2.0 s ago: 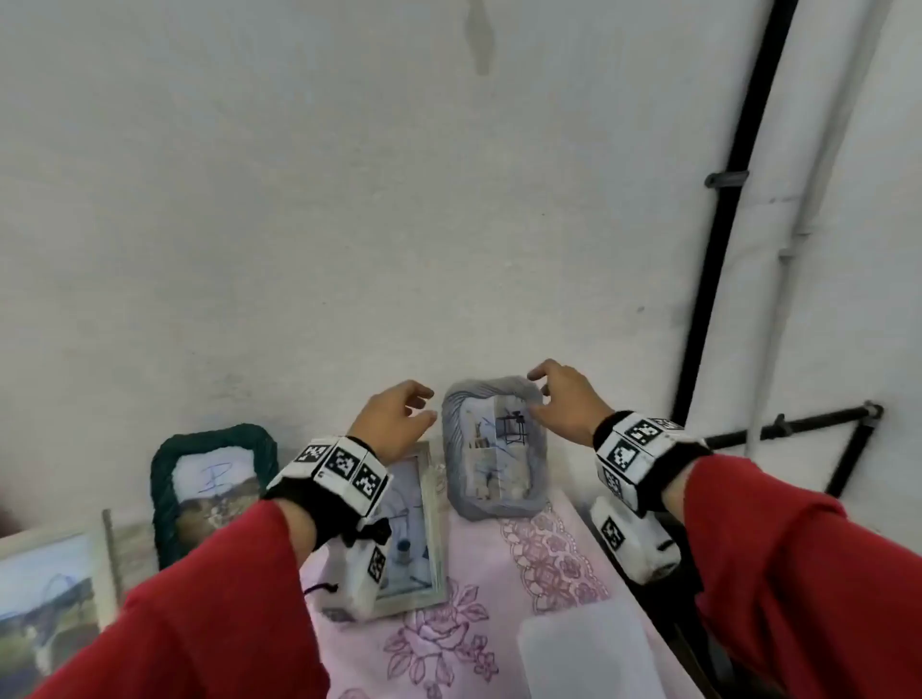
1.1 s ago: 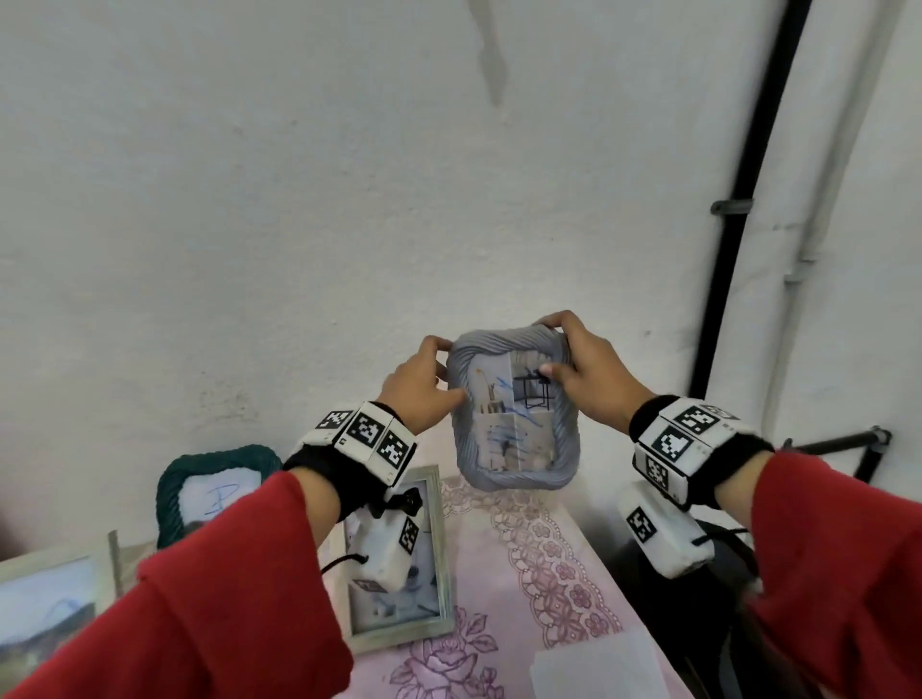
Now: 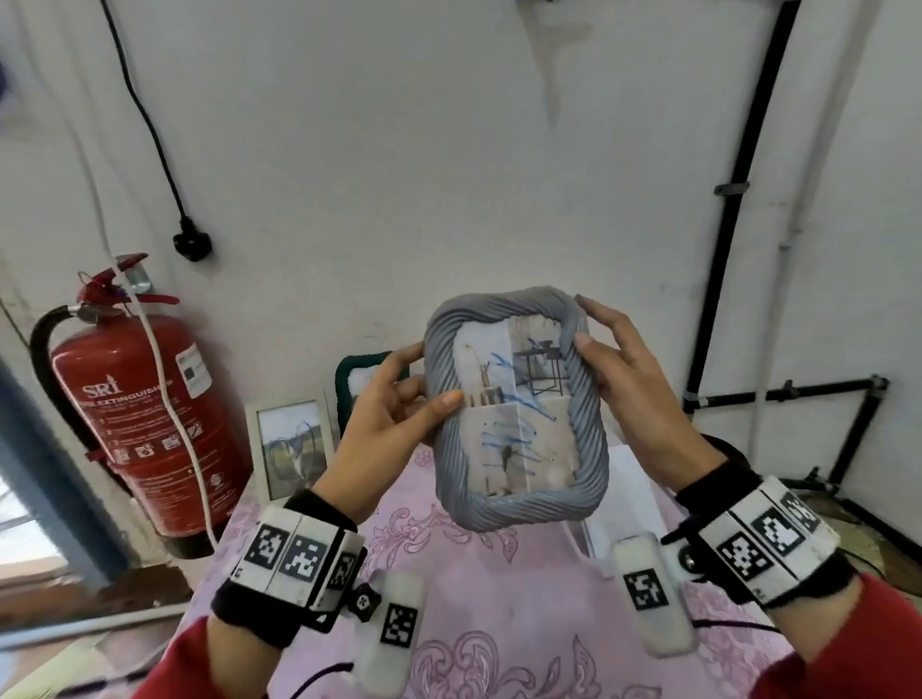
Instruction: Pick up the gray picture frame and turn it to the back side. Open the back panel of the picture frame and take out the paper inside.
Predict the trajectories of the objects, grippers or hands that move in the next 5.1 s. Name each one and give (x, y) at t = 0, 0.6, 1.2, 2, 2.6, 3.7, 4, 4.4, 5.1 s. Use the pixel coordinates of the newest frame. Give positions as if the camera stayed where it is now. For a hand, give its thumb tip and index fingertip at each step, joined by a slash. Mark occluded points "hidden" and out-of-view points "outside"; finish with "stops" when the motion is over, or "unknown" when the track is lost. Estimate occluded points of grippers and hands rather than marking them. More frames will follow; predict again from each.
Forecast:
gray picture frame: (516, 408) (506, 537) (503, 593) (462, 575) (474, 618) (478, 639) (479, 639) stops
brown back panel with stand: hidden hidden hidden (476, 582) (473, 622) (478, 641) (478, 639) (478, 638) (482, 645)
rounded paper with scribbled photo and white back: (516, 406) (506, 533) (504, 585) hidden hidden hidden hidden hidden hidden
left hand: (453, 398)/(439, 346) (444, 524)/(427, 471) (509, 601)/(505, 549) (440, 586)/(435, 556) (406, 623)/(412, 599) outside/(411, 640) outside/(413, 640) outside/(408, 643) (409, 614)/(405, 585)
right hand: (576, 330)/(569, 297) (565, 515)/(554, 473) (546, 571)/(541, 540) (512, 569)/(491, 533) (530, 628)/(522, 584) (525, 694)/(532, 603) (531, 686)/(527, 605) (540, 688)/(532, 608) (539, 625)/(527, 575)

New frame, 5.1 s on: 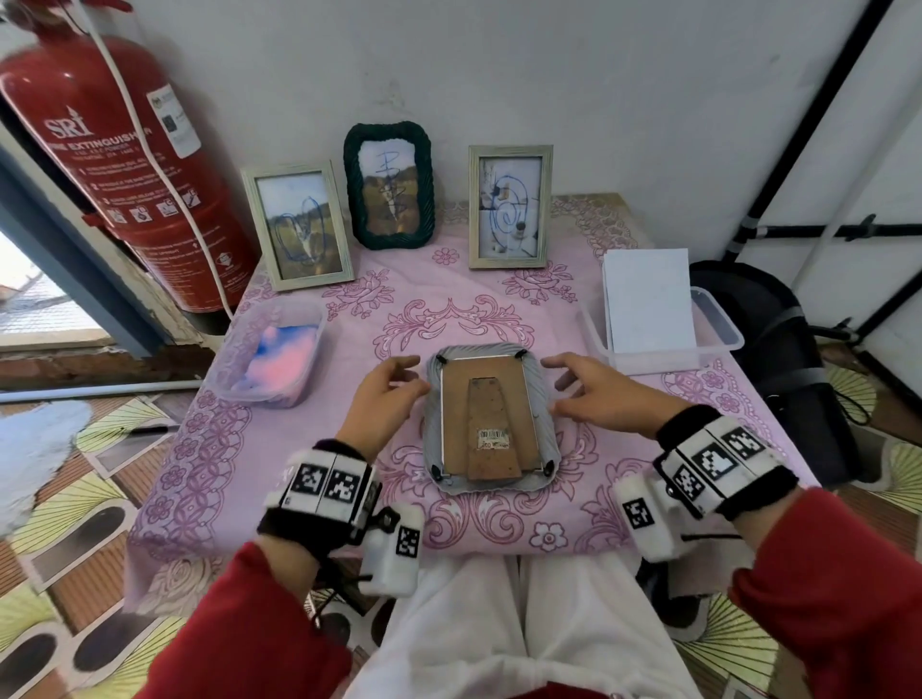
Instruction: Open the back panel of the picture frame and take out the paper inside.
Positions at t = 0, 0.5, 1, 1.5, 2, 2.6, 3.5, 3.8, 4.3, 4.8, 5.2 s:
left hand: (422, 384)/(419, 361) (446, 357)/(433, 356) (449, 358)/(430, 356) (447, 359)/(432, 357) (445, 359)/(434, 358) (440, 359)/(435, 358) (435, 369)/(431, 359) (443, 385)/(436, 366) (501, 429)/(460, 413) (495, 424)/(458, 404) (482, 421)/(450, 402)
right hand: (548, 404)/(542, 364) (519, 354)/(519, 347) (508, 354)/(521, 351) (513, 358)/(521, 349) (520, 356)/(521, 350) (523, 355)/(521, 349) (520, 385)/(519, 339) (532, 418)/(520, 352) (528, 425)/(520, 362) (528, 423)/(516, 369) (518, 417)/(514, 371)

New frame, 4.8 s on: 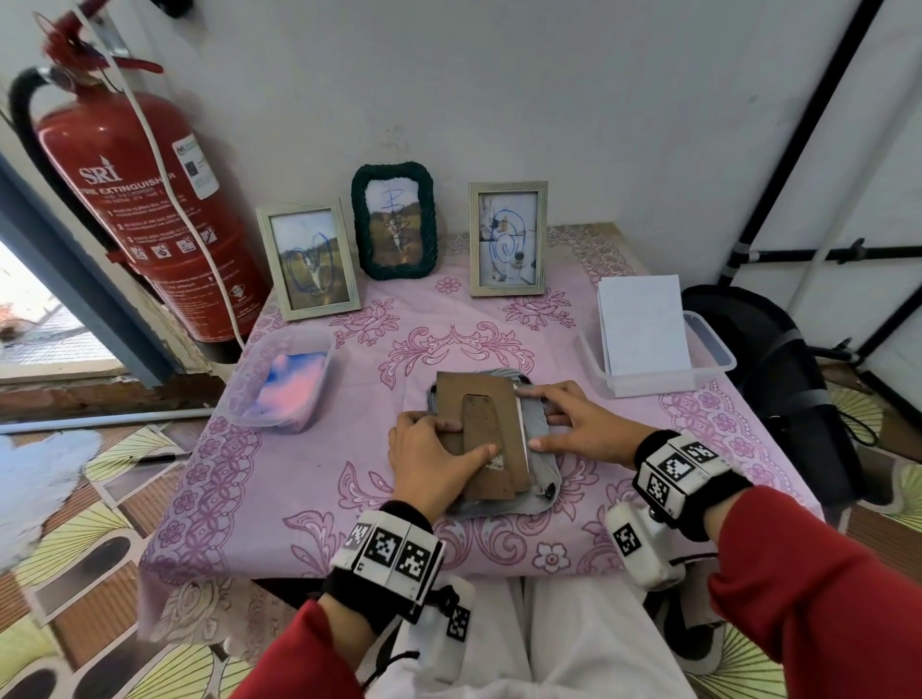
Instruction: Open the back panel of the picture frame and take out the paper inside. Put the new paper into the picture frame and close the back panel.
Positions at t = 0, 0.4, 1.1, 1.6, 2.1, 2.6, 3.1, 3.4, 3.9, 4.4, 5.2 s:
brown back panel with stand: (483, 434) (475, 434) (393, 432) (371, 447) stops
rounded paper with scribbled photo and white back: hidden (492, 432) (492, 432) (492, 432) (470, 440) (478, 437) (464, 419) (451, 402) (520, 386) (574, 399) (612, 423)
left hand: (497, 446)/(461, 426) (484, 443)/(454, 425) (380, 435)/(355, 401) (359, 456)/(333, 425) (438, 430)/(425, 418) (457, 435)/(436, 426) (425, 422)/(419, 407) (415, 411)/(406, 393) (483, 395)/(472, 379) (544, 400)/(530, 385) (573, 388)/(569, 384)
right hand: (530, 445)/(517, 392) (520, 439)/(515, 394) (521, 443)/(515, 396) (521, 442)/(515, 396) (522, 442)/(516, 396) (522, 441)/(516, 395) (524, 442)/(518, 395) (520, 435)/(514, 394) (624, 375)/(601, 351) (660, 370)/(649, 366) (657, 388)/(646, 385)

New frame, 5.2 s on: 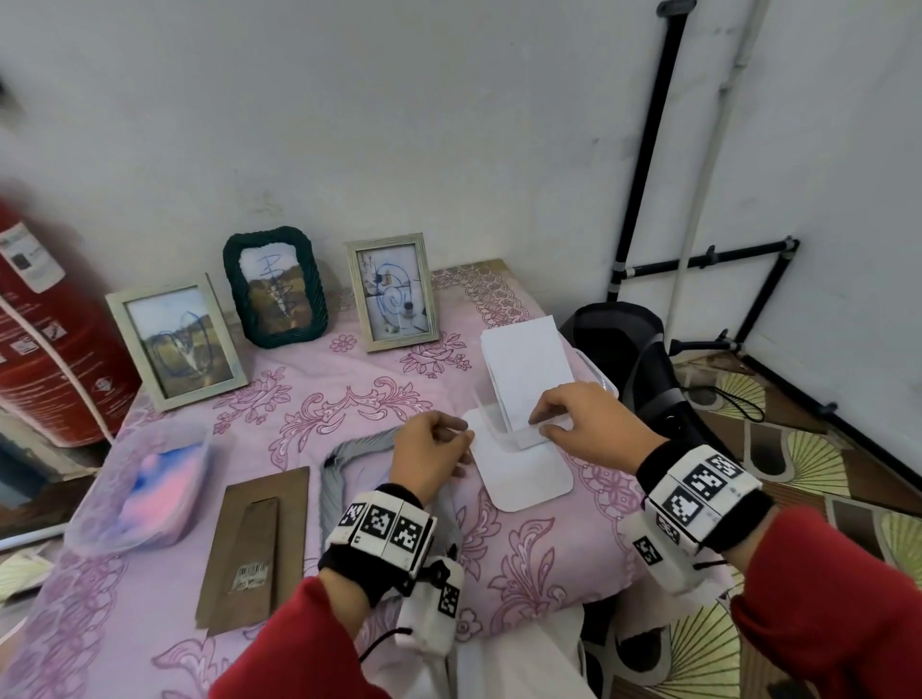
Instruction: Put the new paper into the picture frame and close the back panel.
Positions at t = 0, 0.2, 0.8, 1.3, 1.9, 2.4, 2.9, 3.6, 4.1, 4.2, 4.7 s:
white rounded paper sheet: (529, 373) (529, 373) (533, 380) (533, 367) (524, 339) (432, 273) (368, 384) (367, 495) (386, 505) stops
left hand: (466, 437)/(462, 432) (461, 380)/(462, 379) (479, 363)/(479, 364) (484, 334)/(486, 336) (466, 292)/(469, 292) (395, 291)/(386, 253) (332, 397)/(313, 338) (336, 499)/(323, 435) (355, 511)/(342, 450) stops
right hand: (541, 424)/(532, 422) (545, 379)/(533, 374) (562, 345)/(557, 329) (559, 315)/(554, 312) (540, 270)/(539, 263) (482, 258)/(481, 244) (399, 362)/(400, 298) (397, 482)/(387, 407) (416, 497)/(406, 423) (417, 499)/(407, 426) (416, 500)/(410, 454)

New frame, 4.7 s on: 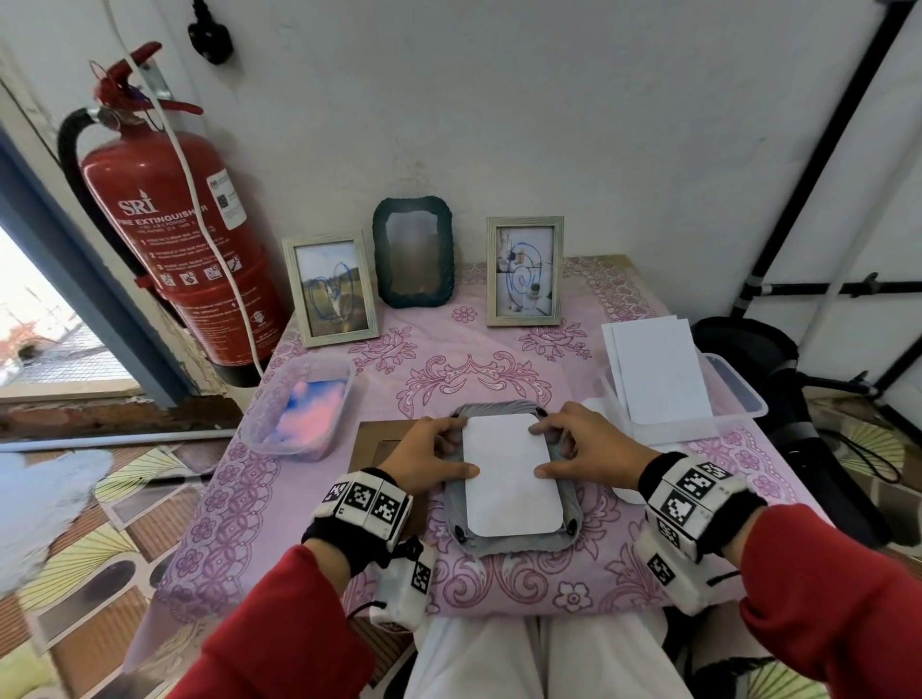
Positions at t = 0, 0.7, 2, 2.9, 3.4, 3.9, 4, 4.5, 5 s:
brown back panel with stand: (388, 473) (387, 478) (401, 464) (474, 459) (508, 464) (510, 471) stops
left hand: (473, 468)/(462, 418) (392, 476)/(373, 443) (385, 435)/(372, 406) (440, 437)/(428, 409) (477, 445)/(462, 419) (483, 454)/(461, 428) (483, 453)/(460, 427) (483, 466)/(459, 436) (475, 471)/(459, 437)
right hand: (537, 472)/(531, 428) (537, 472)/(529, 428) (534, 474)/(527, 430) (545, 452)/(537, 424) (557, 443)/(540, 408) (551, 445)/(537, 410) (540, 454)/(536, 411) (536, 470)/(535, 426) (530, 481)/(532, 447)

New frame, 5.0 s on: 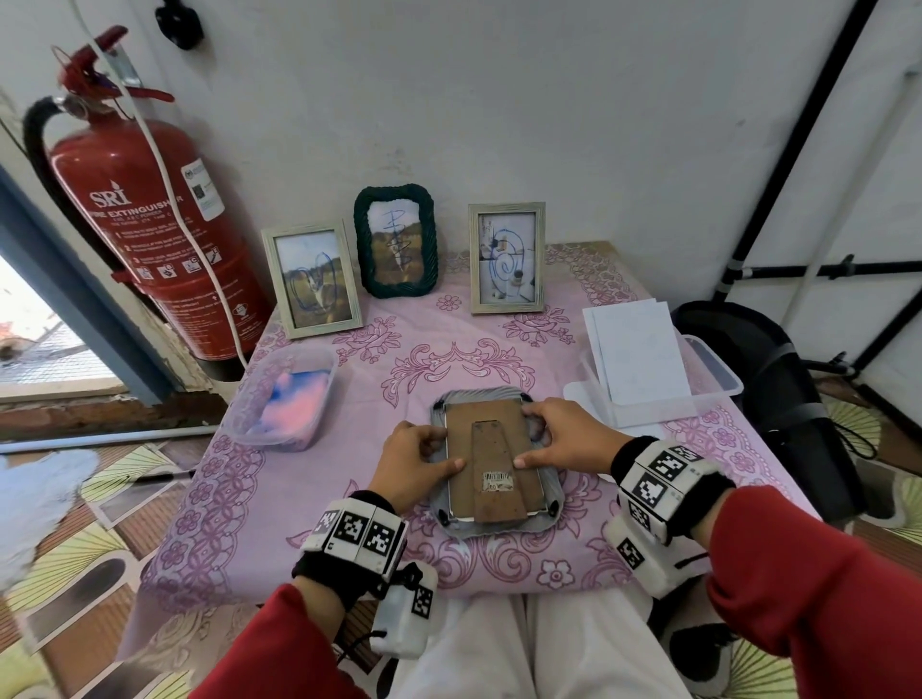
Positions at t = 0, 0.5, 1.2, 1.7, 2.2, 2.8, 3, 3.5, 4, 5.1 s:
left hand: (460, 456)/(444, 423) (452, 438)/(437, 409) (457, 451)/(436, 403) (455, 454)/(435, 406) (456, 453)/(431, 408) (454, 453)/(430, 409) (454, 452)/(431, 408) (454, 453)/(432, 408) (453, 453)/(432, 409) (455, 451)/(441, 408)
right hand: (514, 464)/(515, 431) (528, 430)/(527, 404) (520, 438)/(530, 398) (522, 440)/(526, 406) (523, 441)/(526, 404) stops

